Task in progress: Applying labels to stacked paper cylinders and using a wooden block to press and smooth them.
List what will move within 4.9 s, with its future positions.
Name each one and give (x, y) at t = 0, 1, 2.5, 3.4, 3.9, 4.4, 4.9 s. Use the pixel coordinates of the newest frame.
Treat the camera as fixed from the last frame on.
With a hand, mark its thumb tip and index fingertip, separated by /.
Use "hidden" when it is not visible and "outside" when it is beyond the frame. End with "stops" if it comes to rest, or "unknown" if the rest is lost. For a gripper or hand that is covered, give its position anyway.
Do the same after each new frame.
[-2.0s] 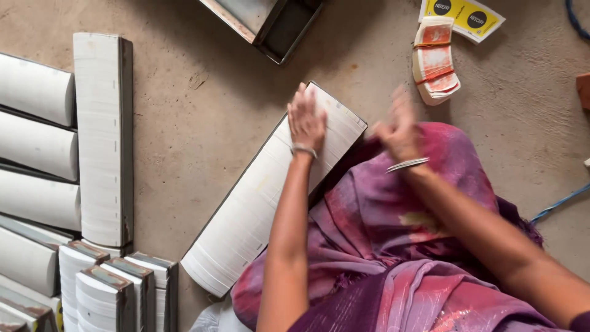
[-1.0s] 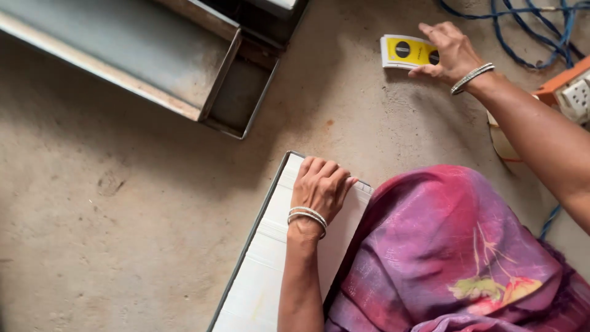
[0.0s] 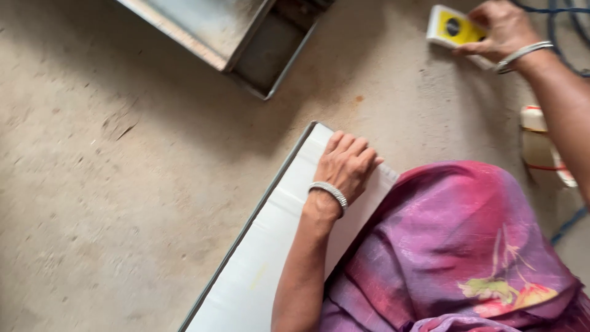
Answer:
stack of yellow Nescafe labels: (466, 33) (421, 55) (410, 43) stops
thin stack of yellow Nescafe labels: hidden hidden hidden (430, 81) (418, 88) (412, 128) (402, 135)
left hand: (380, 160)/(368, 161) (377, 163)/(365, 164) (376, 164)/(367, 164) (378, 159)/(368, 162) (381, 160)/(372, 161) (385, 156)/(372, 158) (392, 157)/(375, 158)
right hand: (457, 58)/(477, 24) (401, 68)/(401, 58) (412, 63)/(412, 24) (403, 88)/(404, 79) (411, 90)/(405, 87) (401, 124)/(398, 112) (364, 116)/(376, 111)

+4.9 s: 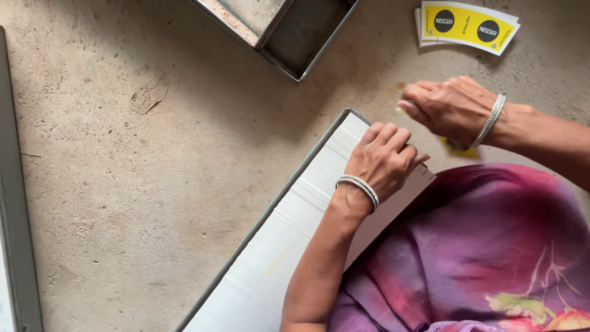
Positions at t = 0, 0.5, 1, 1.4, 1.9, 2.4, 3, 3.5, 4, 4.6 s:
thin stack of yellow Nescafe labels: (441, 132) (402, 131) (397, 127) (387, 110) (397, 113) (395, 120) hidden hidden hidden hidden
rubber-banded orange and cream block: outside outside outside outside outside outside outside (573, 100) (460, 70) (525, 110)
left hand: (425, 157)/(407, 155) (409, 156)/(407, 153) (406, 159)/(410, 146) (399, 147)/(404, 129) (400, 135)/(403, 106) (398, 140)/(410, 111) (367, 213)/(354, 184) (349, 225)/(348, 184) (347, 220)/(354, 180) (333, 213)/(351, 180)
right hand: (400, 108)/(414, 102) (349, 104)/(365, 105) (329, 104)/(346, 94) (407, 122)/(404, 123) (408, 137)/(410, 133) (407, 147)/(412, 142) (541, 143)/outside (556, 134)/(582, 74) (448, 106)/(455, 65) (488, 120)/(555, 70)

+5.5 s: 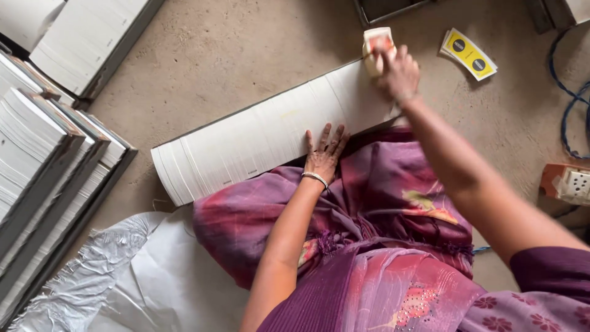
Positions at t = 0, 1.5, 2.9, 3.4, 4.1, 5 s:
rubber-banded orange and cream block: (380, 53) (321, 51) (248, 121) (246, 122) (129, 146) (150, 156)
left hand: (331, 156)/(349, 133) (181, 191)/(186, 206) (175, 190)/(183, 193) (173, 192)/(181, 194) (191, 206)/(197, 203) (193, 205)/(197, 199)
right hand: (387, 54)/(406, 23) (326, 77)/(325, 46) (278, 111)/(267, 83) (275, 137)/(270, 122) (181, 148)/(163, 120) (168, 140)/(157, 124)

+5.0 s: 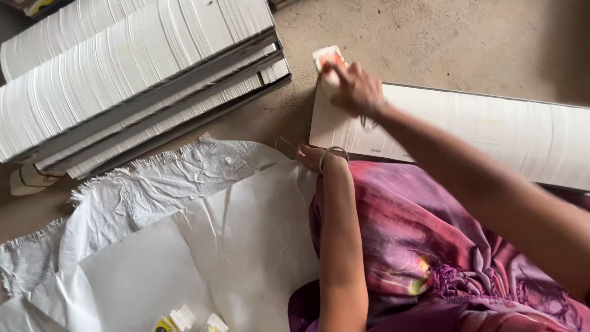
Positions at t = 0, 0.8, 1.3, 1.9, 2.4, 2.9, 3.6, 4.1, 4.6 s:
long metal tray packed with white paper blanks: (461, 132) (461, 132) (461, 132) (524, 106) outside outside (568, 67) (490, 91) (509, 89)
rubber-banded orange and cream block: (333, 74) (349, 139) (466, 159) outside stops
left hand: (299, 148)/(301, 144) (290, 150)/(298, 137) (288, 124)/(283, 120) (318, 40)/(306, 58) (322, 17)/(312, 40) (318, 36)/(306, 35) (311, 46)/(324, 14) (294, 51)/(275, 78) (532, 86)/(544, 54)
right hand: (335, 70)/(337, 47) (351, 157)/(335, 133) (446, 177)/(440, 144) (589, 128)/(576, 141) outside outside outside outside outside/(585, 140)

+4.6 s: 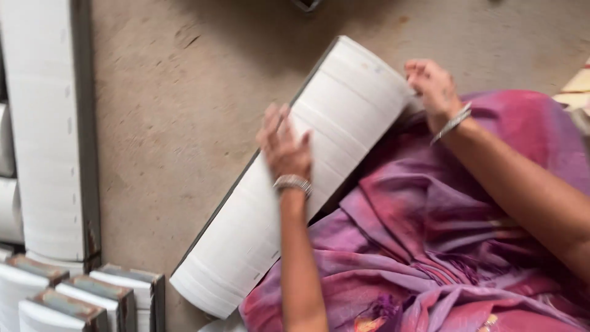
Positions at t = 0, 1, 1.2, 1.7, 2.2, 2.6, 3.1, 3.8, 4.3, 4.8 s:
long metal tray packed with white paper blanks: (288, 180) (303, 152) stops
stack of yellow Nescafe labels: outside outside outside outside outside outside outside (428, 10) (440, 33) (438, 45)
left hand: (307, 131)/(282, 111) (356, 41)/(348, 43) (384, 49)/(376, 25) (392, 68)/(378, 66) (403, 66)/(380, 78) (402, 59)/(380, 72) (409, 62)/(392, 70) (407, 70)/(390, 76) (407, 78)/(394, 74) (415, 81)/(394, 82)
right hand: (413, 80)/(405, 78) (402, 116)/(402, 118) (403, 118)/(394, 109) (403, 123)/(401, 120) outside outside outside (436, 12)/(443, 7) (406, 34)/(417, 14) (424, 42)/(434, 41)

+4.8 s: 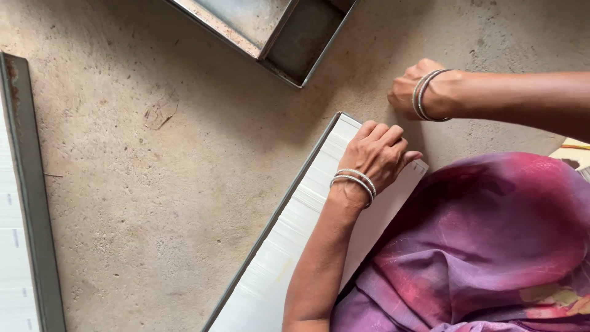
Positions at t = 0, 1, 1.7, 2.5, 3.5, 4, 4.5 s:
stack of yellow Nescafe labels: (422, 100) (420, 124) (445, 98) hidden (424, 116) (404, 136) (405, 136)
left hand: (420, 155)/(395, 154) (422, 149)/(396, 154) (420, 150)/(397, 155) (421, 149)/(400, 153) (424, 153)/(397, 154) (421, 148)/(406, 143) (329, 110)/(334, 125)
right hand: (413, 102)/(422, 99) (387, 119)/(402, 101) (426, 97)/(435, 84) (418, 102)/(427, 93) (395, 101)/(402, 94) (349, 115)/(361, 112) (351, 112)/(362, 113)

